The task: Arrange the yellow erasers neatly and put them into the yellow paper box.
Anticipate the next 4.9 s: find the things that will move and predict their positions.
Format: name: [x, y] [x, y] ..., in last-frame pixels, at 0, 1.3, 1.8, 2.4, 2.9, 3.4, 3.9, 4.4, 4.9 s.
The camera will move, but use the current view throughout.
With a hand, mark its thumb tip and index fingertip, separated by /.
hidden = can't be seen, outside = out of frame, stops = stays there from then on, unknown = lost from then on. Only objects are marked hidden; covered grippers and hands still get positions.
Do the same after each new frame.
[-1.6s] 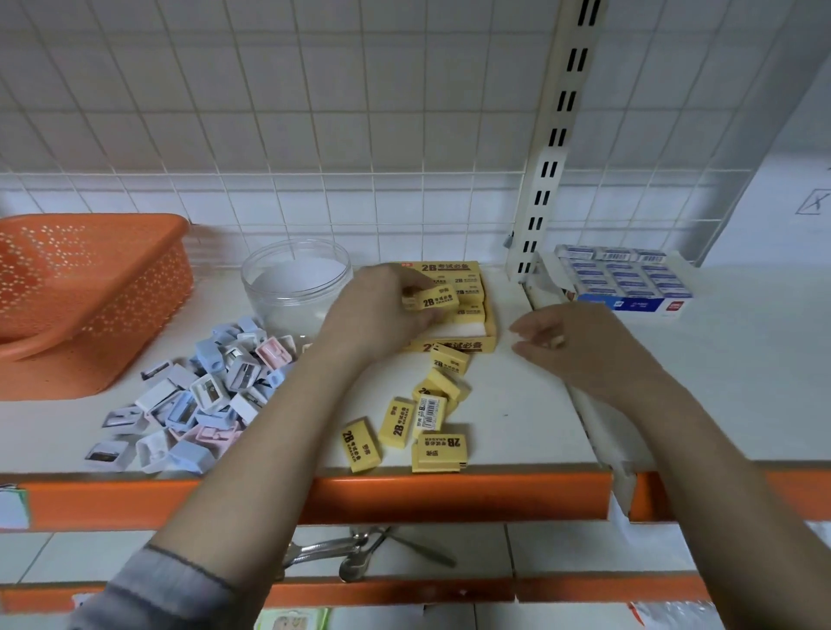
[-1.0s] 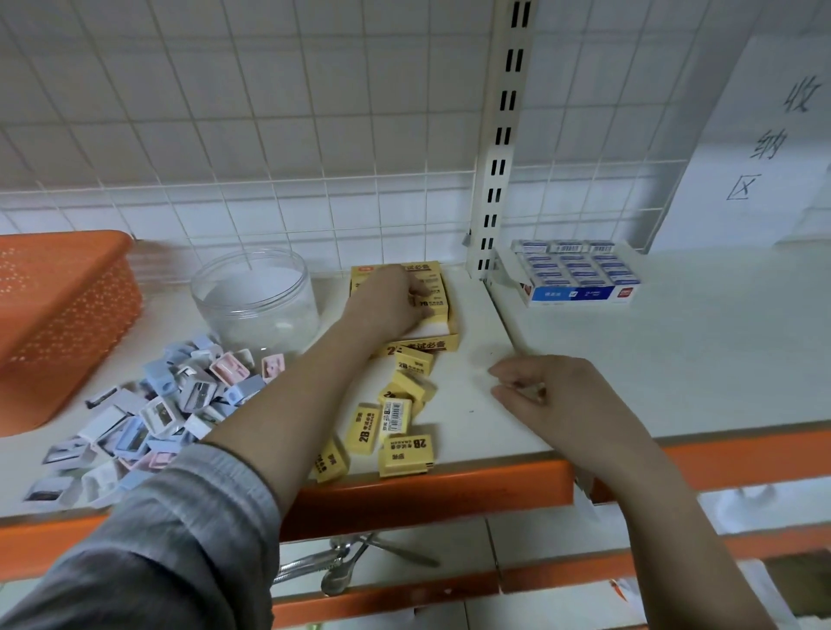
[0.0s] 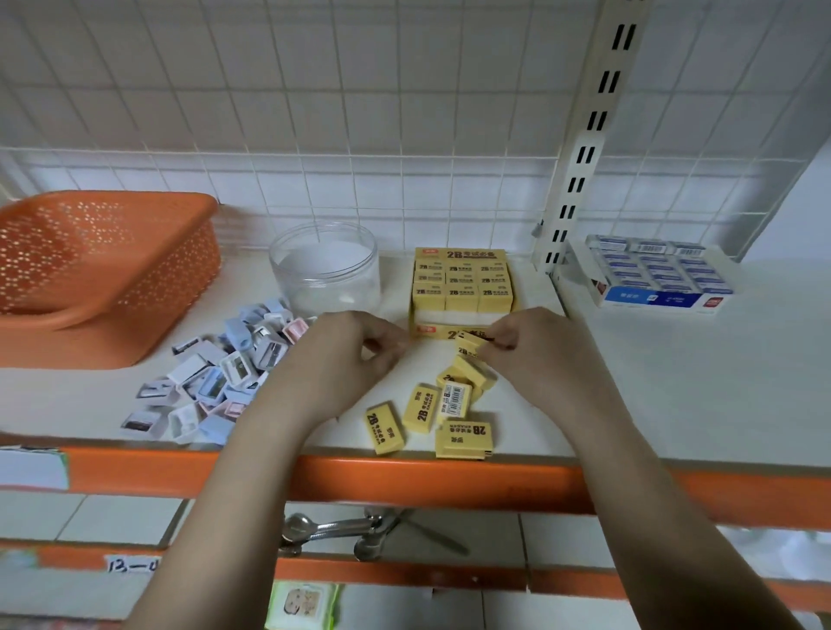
yellow 2B eraser: [471, 343] [493, 324] [463, 279] [427, 308] [422, 312] [429, 315] [429, 315] [429, 315] hidden
yellow 2B eraser: [383, 427] [386, 415] [381, 361] [380, 354] [383, 337] [419, 304] [417, 294] [410, 295] [431, 302]
yellow 2B eraser: [469, 372] [469, 372] [469, 372] [469, 372] [469, 372] [469, 372] [467, 368] [496, 345] [532, 321]
left hand: [401, 346]/[417, 339] [380, 424]/[404, 399] [375, 368]/[388, 350] [375, 362]/[384, 333] [383, 345]/[383, 317] [415, 310]/[416, 282] [415, 300]/[416, 279] [409, 302]/[410, 282] [423, 306]/[429, 283]
right hand: [479, 340]/[485, 322] [513, 310]/[494, 299] [463, 286]/[469, 267] [424, 315]/[433, 297] [430, 312]/[432, 311] [463, 370]/[469, 353] [466, 384]/[472, 361] [508, 342]/[495, 351] [548, 317]/[537, 320]

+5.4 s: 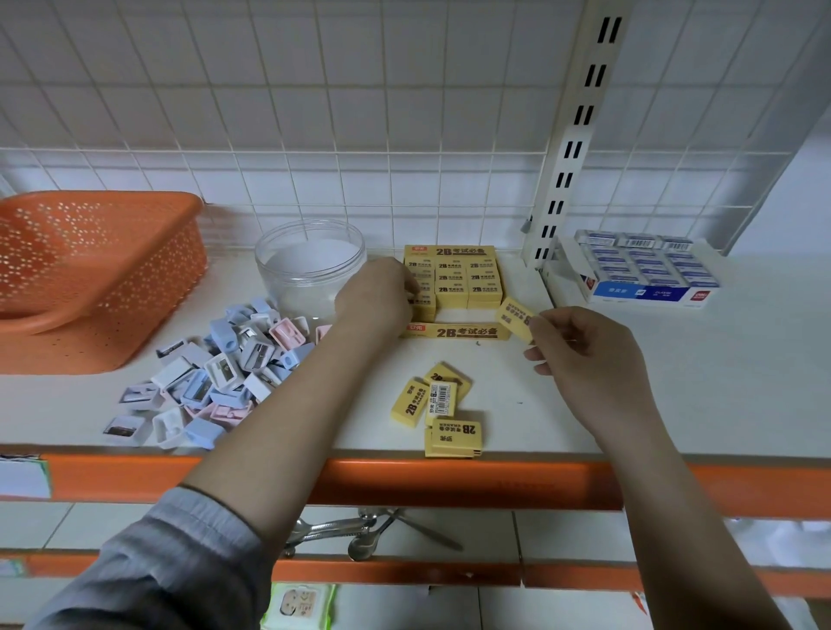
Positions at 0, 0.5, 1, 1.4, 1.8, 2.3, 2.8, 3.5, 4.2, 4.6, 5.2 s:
yellow 2B eraser: [518, 318] [520, 314] [501, 325] [495, 329] [484, 276] [452, 305] [449, 310] [452, 313] hidden hidden hidden
yellow 2B eraser: [412, 401] [412, 401] [413, 397] [410, 396] [383, 371] [374, 346] [372, 330] [452, 294] [452, 303] stops
yellow 2B eraser: [456, 434] [456, 434] [456, 434] [456, 434] [456, 434] [456, 434] [456, 434] [456, 434] [456, 434] [458, 432] [527, 346]
left hand: [399, 299]/[420, 282] [401, 312]/[407, 307] [428, 410]/[396, 377] [409, 403]/[402, 401] [390, 384]/[378, 365] [378, 360]/[368, 340] [369, 352]/[368, 327] [450, 300]/[445, 275] [439, 304]/[440, 286] [429, 297]/[432, 283] [447, 384]/[423, 393]
right hand: [532, 313]/[524, 318] [527, 316]/[522, 306] [509, 322]/[508, 307] [504, 329]/[505, 314] [470, 280]/[468, 265] [457, 298]/[459, 292] [455, 317]/[458, 309] [494, 364]/[489, 349] [469, 422]/[463, 389] [452, 450]/[440, 404] [522, 362]/[523, 327]

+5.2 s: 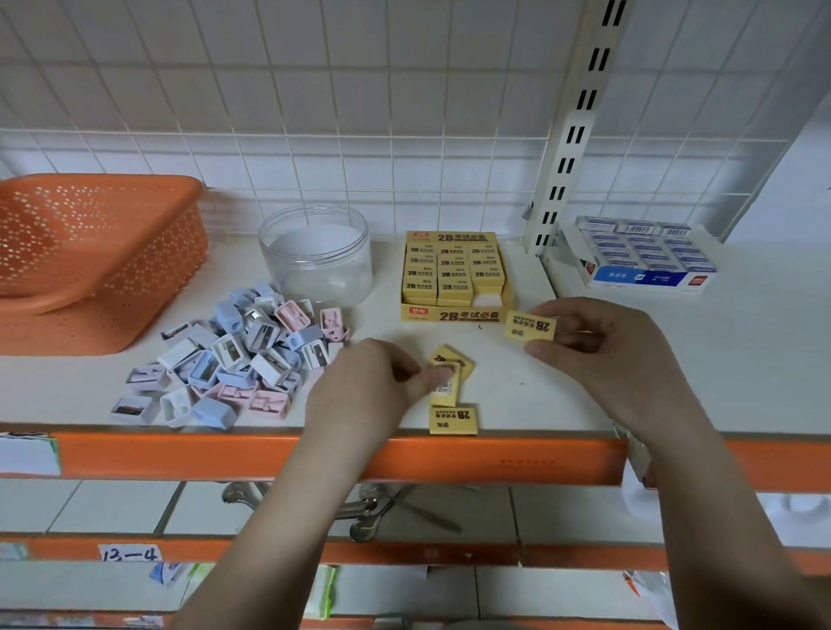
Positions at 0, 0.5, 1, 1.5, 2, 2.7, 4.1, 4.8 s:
yellow 2B eraser: [530, 327] [515, 311] [514, 252] [488, 290] [484, 292] hidden hidden hidden
yellow 2B eraser: [445, 383] [440, 366] [416, 332] [411, 327] [406, 326] [416, 297] [490, 284] [485, 284]
yellow 2B eraser: [453, 360] [453, 360] [453, 360] [453, 360] [453, 360] [453, 360] [438, 346] [419, 347]
left hand: [451, 365]/[426, 374] [455, 370]/[433, 367] [433, 338]/[421, 337] [428, 333]/[414, 332] [422, 331]/[411, 326] [410, 306]/[396, 285] [443, 356]/[454, 322] [425, 359]/[431, 325]
right hand: [524, 342]/[526, 308] [521, 310]/[523, 282] [510, 260]/[503, 240] [490, 274]/[482, 278] [494, 293]/[492, 287] [421, 289]/[419, 289] [498, 288]/[497, 280] [466, 294]/[462, 258]

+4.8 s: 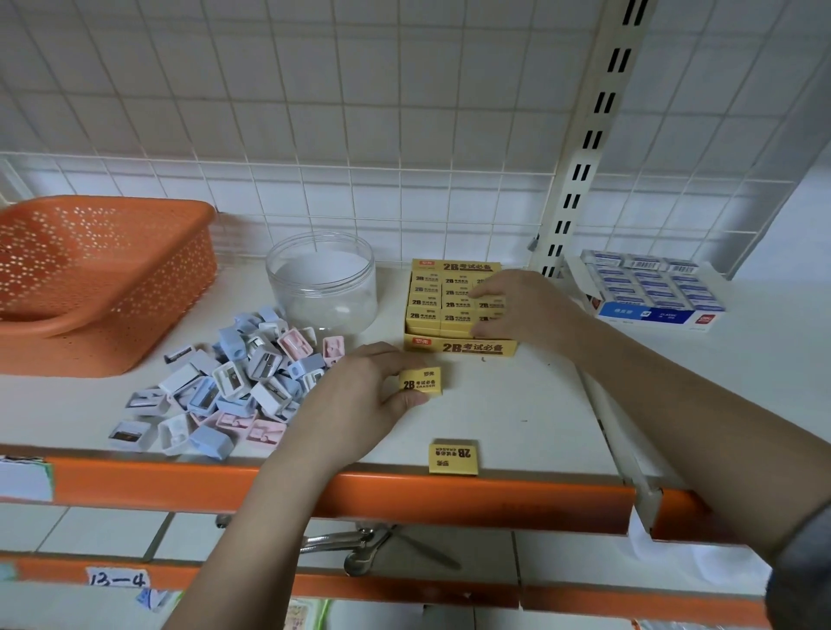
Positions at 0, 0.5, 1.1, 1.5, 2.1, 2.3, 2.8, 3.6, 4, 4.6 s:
yellow 2B eraser: [421, 381] [406, 385] [395, 363] [370, 348] [377, 342] [379, 343] [431, 310] [431, 328] [443, 326] [423, 329]
yellow 2B eraser: [453, 457] [453, 457] [453, 457] [453, 457] [449, 457] [453, 458] [503, 355] [540, 319] [544, 309] [480, 306]
left hand: [426, 392]/[433, 358] [413, 394]/[420, 366] [402, 374]/[406, 346] [370, 359]/[382, 334] [378, 353]/[374, 324] [386, 354]/[382, 324] [436, 320]/[434, 300] [427, 334]/[429, 312] [442, 324]/[444, 317] [400, 305]/[412, 306]
right hand: [470, 325]/[467, 289] [461, 333]/[458, 286] [428, 327]/[427, 288] [425, 329]/[421, 293] [433, 467]/[420, 431] [433, 477]/[410, 431] [478, 356]/[477, 344] [524, 299]/[522, 301] [529, 291]/[532, 294] [481, 295]/[480, 286]

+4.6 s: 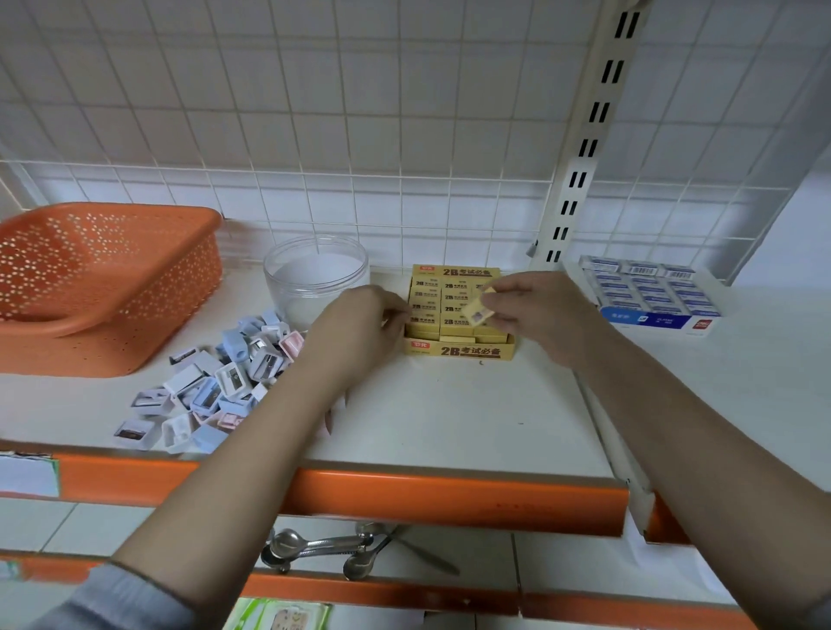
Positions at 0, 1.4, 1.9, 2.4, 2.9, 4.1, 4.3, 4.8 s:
yellow 2B eraser: [478, 310] [430, 326] [429, 333] [434, 328] [477, 305] [435, 310] [431, 329] [427, 331]
left hand: [399, 309]/[411, 309] [405, 322]/[410, 333] [403, 322]/[405, 334] [401, 325]/[400, 338] [387, 323]/[387, 343] [389, 322]/[408, 328] [390, 320]/[406, 332] [404, 317]/[404, 308]
right hand: [479, 300]/[478, 290] [441, 320]/[437, 320] [418, 320]/[434, 325] [439, 336]/[434, 334] [482, 295]/[477, 280] [435, 320]/[439, 309] [431, 321]/[436, 326] [430, 329]/[458, 328]

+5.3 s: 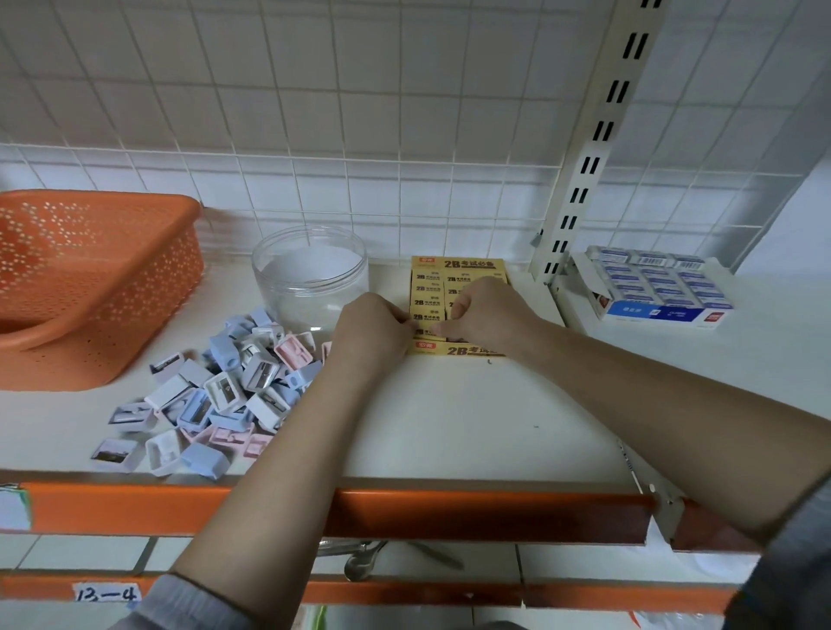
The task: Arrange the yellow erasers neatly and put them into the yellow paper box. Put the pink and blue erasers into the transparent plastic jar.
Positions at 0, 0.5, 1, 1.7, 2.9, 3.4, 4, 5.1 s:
yellow paper box: [460, 305] [460, 305] [466, 309] [493, 316] [411, 305] stops
pink sharpener-like eraser: hidden hidden [332, 355] [332, 355] [314, 348] [323, 303] [345, 276] [317, 301]
left hand: [411, 316]/[416, 319] [411, 311]/[413, 318] [431, 330]/[424, 326] [451, 334]/[445, 321] [133, 276]/[160, 257] [222, 324]/[235, 299] [221, 349]/[246, 331] [218, 267]/[231, 270]
right hand: [428, 329]/[455, 331] [473, 329]/[472, 308] [495, 335]/[501, 307] [514, 343]/[533, 323] [282, 355]/[310, 334] [297, 307]/[310, 311] [339, 278]/[349, 264] [298, 369]/[311, 360]

